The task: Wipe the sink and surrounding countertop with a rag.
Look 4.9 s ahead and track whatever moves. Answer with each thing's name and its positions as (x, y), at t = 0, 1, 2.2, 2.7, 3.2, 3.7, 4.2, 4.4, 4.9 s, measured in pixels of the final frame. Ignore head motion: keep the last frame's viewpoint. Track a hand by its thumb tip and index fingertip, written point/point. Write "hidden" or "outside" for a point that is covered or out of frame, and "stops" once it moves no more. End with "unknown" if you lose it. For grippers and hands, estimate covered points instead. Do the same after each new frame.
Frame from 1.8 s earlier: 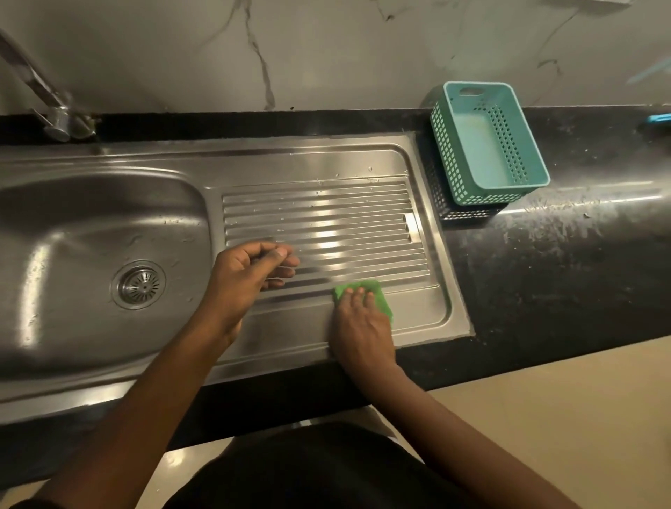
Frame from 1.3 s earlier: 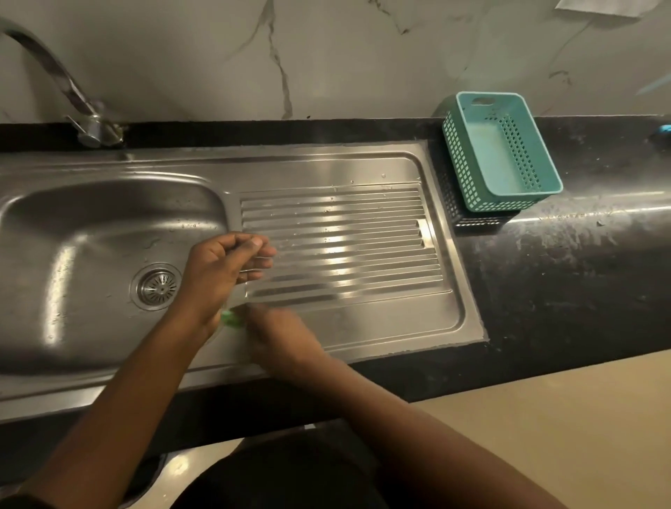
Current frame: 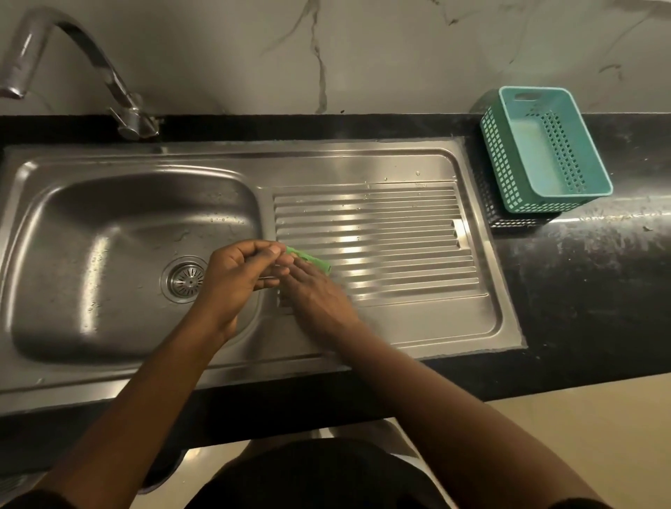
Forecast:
green rag: (307, 262) (322, 259) (436, 224) (303, 221) (429, 210) (399, 216) (300, 220) (315, 221) (368, 196)
left hand: (274, 249)/(284, 248) (265, 233)/(276, 233) (264, 235)/(275, 236) (271, 231)/(280, 230) (289, 232)/(299, 231) (287, 225)/(297, 223) (287, 221)/(298, 220) (288, 219)/(298, 217) (286, 226)/(296, 224)
right hand: (295, 290)/(278, 259) (328, 279)/(320, 260) (443, 254)/(439, 225) (294, 251)/(287, 219) (418, 226)/(424, 203) (402, 241)/(395, 214) (284, 254)/(278, 232) (329, 240)/(312, 217) (361, 216)/(363, 201)

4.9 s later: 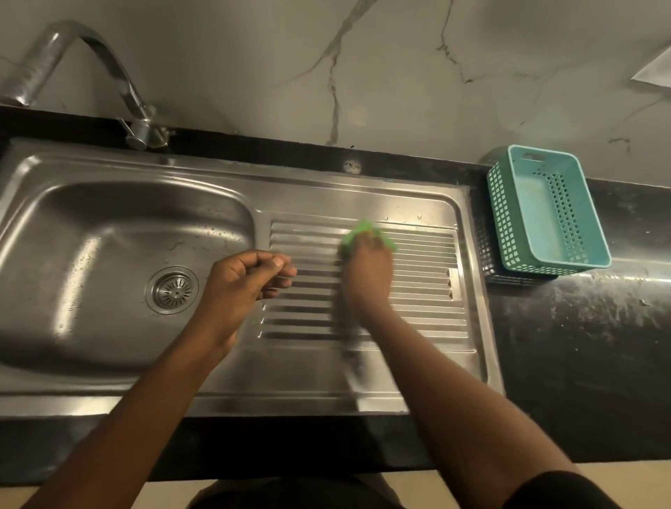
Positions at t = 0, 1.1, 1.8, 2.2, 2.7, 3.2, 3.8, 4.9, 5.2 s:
green rag: (366, 235) (285, 237) (306, 238) (410, 228) (324, 219) (441, 218) (335, 215) (438, 205) (358, 210)
left hand: (276, 262)/(287, 261) (247, 253)/(258, 252) (268, 263)/(279, 263) (288, 262)/(299, 261) (280, 255)/(290, 254) (281, 269)/(293, 268) (266, 275)/(277, 274) (287, 271)/(298, 269) (314, 262)/(325, 260)
right hand: (357, 255)/(361, 238) (283, 264)/(279, 233) (290, 270)/(291, 237) (405, 255)/(405, 224) (311, 250)/(310, 219) (433, 241)/(439, 215) (344, 241)/(328, 213) (443, 220)/(435, 217) (363, 232)/(353, 212)

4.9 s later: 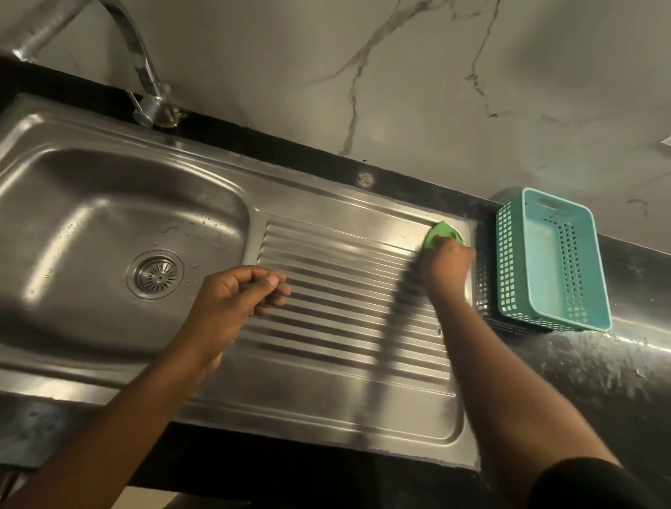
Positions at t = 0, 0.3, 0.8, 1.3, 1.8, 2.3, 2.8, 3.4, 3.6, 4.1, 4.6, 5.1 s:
green rag: (441, 235) (358, 227) (357, 232) (456, 223) (295, 187) (442, 236) (272, 181) (327, 208) (313, 197) (225, 168) (238, 264) (239, 387)
left hand: (270, 279)/(282, 279) (299, 275)/(312, 275) (294, 286)/(306, 286) (293, 292)/(305, 293) (251, 284)/(266, 282) (225, 295)/(239, 295) (169, 305)/(181, 300) (168, 305)/(178, 303) (155, 301)/(166, 297) (106, 310)/(119, 307) (114, 330)/(126, 331) (121, 397)/(137, 398)
right hand: (443, 252)/(437, 247) (359, 250)/(352, 228) (346, 250)/(349, 239) (452, 233)/(446, 237) (290, 210)/(284, 202) (443, 259)/(436, 242) (246, 198)/(246, 187) (349, 223)/(353, 212) (300, 207)/(326, 199) (235, 192)/(224, 172) (248, 309)/(232, 269) (245, 426)/(228, 382)

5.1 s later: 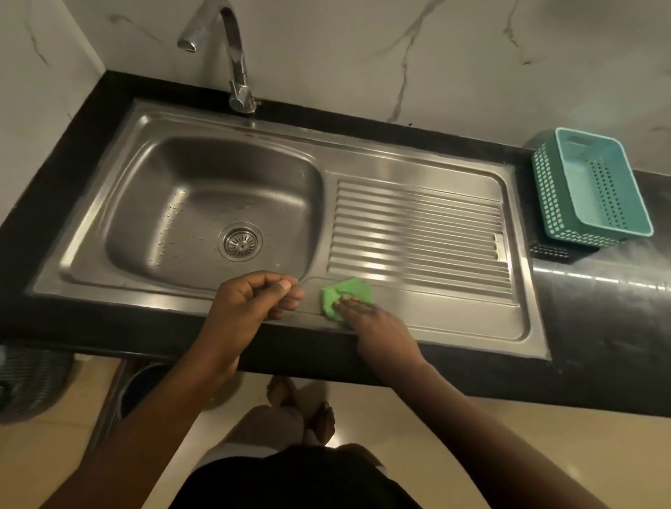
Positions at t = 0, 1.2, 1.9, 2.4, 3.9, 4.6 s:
green rag: (346, 297) (330, 263) (358, 267) (509, 237) (326, 229) (372, 248)
left hand: (282, 283)/(296, 280) (264, 259)/(275, 260) (322, 257)/(334, 258) (321, 265)/(333, 265) (261, 249)/(273, 248) (222, 261)/(235, 258)
right hand: (355, 326)/(336, 295) (324, 291)/(325, 274) (337, 292)/(334, 263) (521, 250)/(525, 245) (323, 253)/(316, 227) (362, 270)/(364, 253)

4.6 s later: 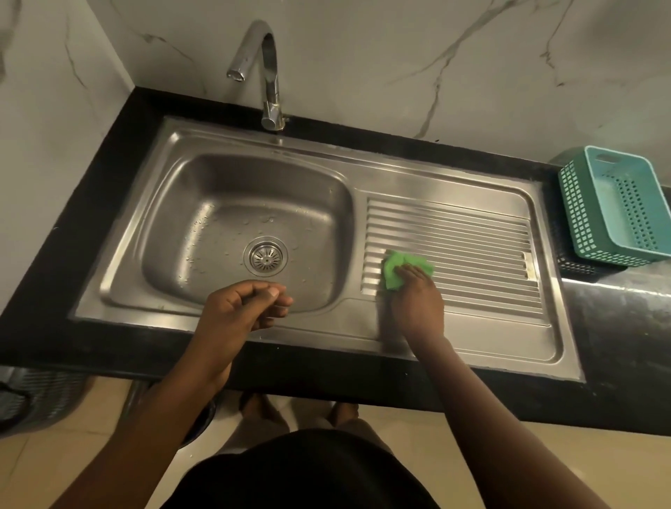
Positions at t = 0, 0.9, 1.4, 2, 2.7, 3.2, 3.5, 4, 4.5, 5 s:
green rag: (406, 269) (340, 319) (154, 308) (178, 312) (134, 190) (120, 207) (117, 234) (182, 119) (235, 130) (377, 161)
left hand: (270, 290)/(283, 288) (177, 272)/(191, 268) (51, 289)/(63, 282) (7, 280)/(14, 282) (46, 275)/(56, 278) (56, 256)/(63, 248) (81, 239)/(87, 230) (111, 222)/(125, 224) (127, 217)/(132, 210) (163, 216)/(170, 213)
right hand: (397, 292)/(397, 274) (336, 336)/(334, 320) (165, 313)/(154, 304) (190, 318)/(177, 306) (146, 205)/(128, 193) (129, 214)/(120, 213) (138, 258)/(107, 249) (188, 141)/(174, 125) (250, 157)/(228, 136) (369, 189)/(371, 168)

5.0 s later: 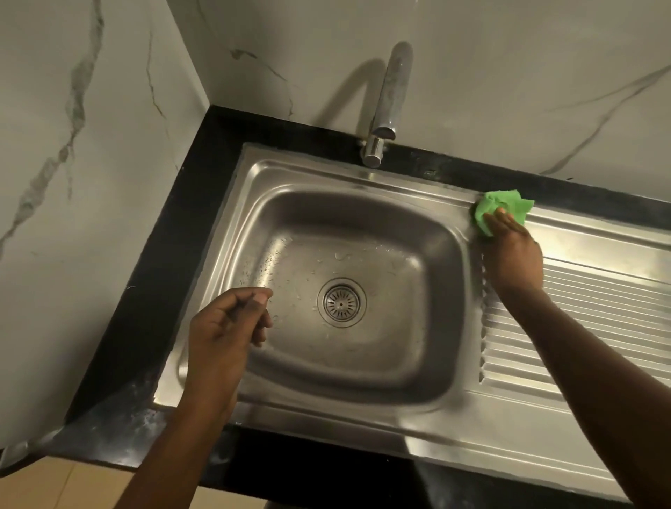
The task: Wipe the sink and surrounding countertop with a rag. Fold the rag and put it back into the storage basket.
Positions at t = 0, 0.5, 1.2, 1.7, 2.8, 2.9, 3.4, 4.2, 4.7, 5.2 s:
green rag: (501, 210) (374, 185) (447, 199) (429, 198) (476, 238) (486, 261) (499, 386) (514, 491) outside outside
left hand: (263, 298)/(272, 296) (261, 303)/(268, 302) (300, 314)/(314, 312) (273, 324)/(287, 321) (310, 330)/(326, 331) (319, 340)/(335, 339) (371, 367)/(390, 376) (478, 476)/(491, 446) outside outside
right hand: (486, 244)/(490, 216) (364, 218)/(360, 198) (453, 230)/(441, 202) (418, 225)/(414, 201) (478, 266)/(461, 241) (484, 290)/(468, 266) (472, 421)/(460, 386) (540, 492)/(515, 444) outside/(646, 506) outside

